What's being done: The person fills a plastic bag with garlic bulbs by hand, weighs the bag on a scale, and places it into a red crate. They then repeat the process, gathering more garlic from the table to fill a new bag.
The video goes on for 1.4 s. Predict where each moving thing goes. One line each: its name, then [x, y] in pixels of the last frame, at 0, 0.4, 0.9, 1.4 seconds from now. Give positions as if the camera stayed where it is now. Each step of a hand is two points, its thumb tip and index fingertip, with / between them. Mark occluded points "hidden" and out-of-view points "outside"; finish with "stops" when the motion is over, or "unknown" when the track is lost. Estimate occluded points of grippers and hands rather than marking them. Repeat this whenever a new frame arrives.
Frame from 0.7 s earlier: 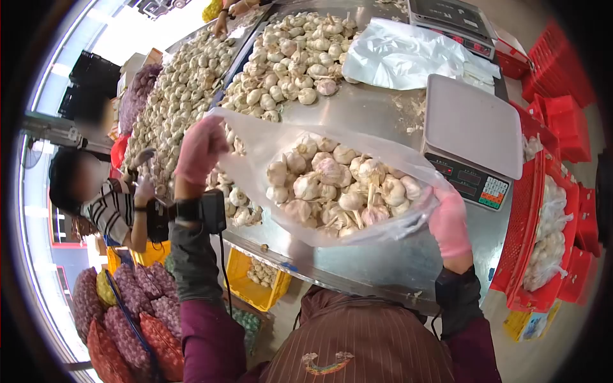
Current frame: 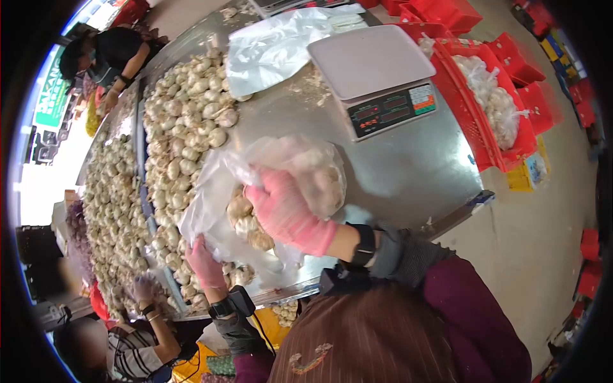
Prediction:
clear plastic bag of garlic: [273, 201] [298, 189] [316, 183] [314, 200]
left hand: [202, 235]/[202, 225] [248, 204]/[243, 186] [369, 209]/[367, 176] [257, 210]/[248, 200]
right hand: [262, 180]/[258, 167] [351, 161]/[349, 161] [370, 162]/[362, 156] [382, 157]/[372, 151]

